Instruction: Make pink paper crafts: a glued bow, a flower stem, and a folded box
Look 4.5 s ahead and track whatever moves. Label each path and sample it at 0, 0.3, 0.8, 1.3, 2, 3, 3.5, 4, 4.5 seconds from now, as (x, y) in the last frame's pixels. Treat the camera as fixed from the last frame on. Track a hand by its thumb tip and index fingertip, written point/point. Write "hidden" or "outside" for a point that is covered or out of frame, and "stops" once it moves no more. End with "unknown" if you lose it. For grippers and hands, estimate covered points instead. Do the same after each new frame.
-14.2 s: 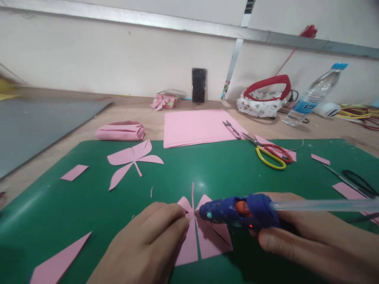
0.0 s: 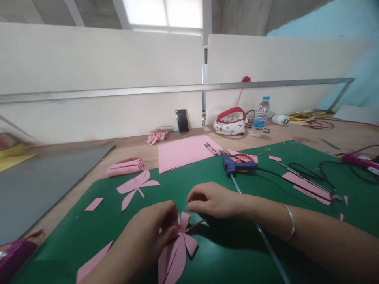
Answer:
pink paper bow: (179, 243) (187, 205) (195, 205) (198, 207) (197, 207) (185, 201) (186, 201) (176, 196) (179, 190)
left hand: (173, 225)/(173, 230) (187, 195)/(184, 198) (189, 191)/(185, 202) (191, 194)/(186, 205) (194, 198)/(187, 201) (188, 186)/(190, 185) (181, 184)/(185, 186) (174, 180)/(178, 181) (182, 192)/(178, 178)
right hand: (187, 209)/(190, 207) (189, 188)/(192, 195) (189, 185)/(193, 192) (189, 190)/(194, 194) (189, 188)/(193, 192) (191, 208)/(187, 189) (190, 186)/(188, 178) (190, 192)/(184, 199) (193, 187)/(189, 190)

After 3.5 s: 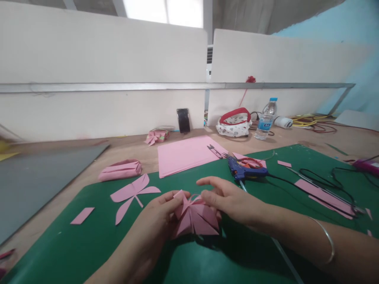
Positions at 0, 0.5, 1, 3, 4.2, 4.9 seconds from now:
pink paper bow: (194, 215) (183, 209) (187, 202) (191, 199) (195, 201) (196, 203)
left hand: (189, 194)/(192, 195) (180, 189)/(184, 189) (191, 205)/(184, 186) (202, 203)/(200, 200) (201, 201)/(200, 200) (199, 199)/(198, 203)
right hand: (199, 197)/(195, 186) (200, 205)/(194, 214) (204, 199)/(199, 203) (200, 204)/(203, 210) (202, 206)/(195, 198) (205, 208)/(202, 209)

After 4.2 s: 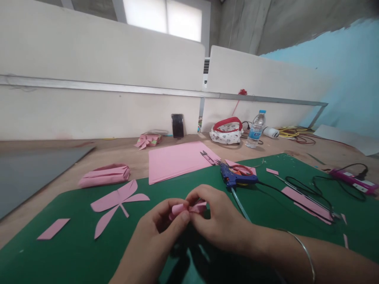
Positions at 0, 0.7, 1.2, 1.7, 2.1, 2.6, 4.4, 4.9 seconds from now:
pink paper bow: (187, 209) (187, 212) (187, 217) (188, 222) (185, 223) (189, 224) (174, 209) (176, 213)
left hand: (193, 209)/(192, 208) (192, 207)/(190, 211) (197, 218)/(192, 209) (194, 225)/(192, 208) (189, 219)/(186, 202) (196, 210)/(191, 221) (188, 211)/(181, 196) (188, 215)/(183, 202)
right hand: (194, 214)/(187, 206) (196, 217)/(193, 218) (194, 228)/(196, 226) (192, 236)/(190, 223) (188, 213)/(188, 202) (198, 223)/(188, 204) (187, 216)/(184, 219) (187, 222)/(187, 233)

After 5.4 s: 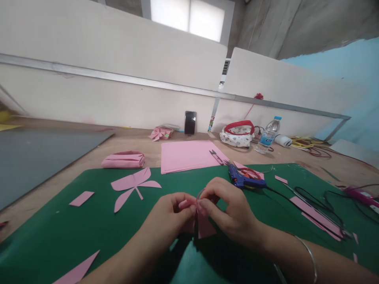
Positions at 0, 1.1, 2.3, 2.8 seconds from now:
left hand: (206, 209)/(201, 212) (206, 207)/(202, 208) (204, 200)/(197, 216) (200, 200)/(194, 215)
right hand: (202, 202)/(202, 207) (205, 202)/(201, 196) (206, 207)/(202, 215) (209, 206)/(197, 213)

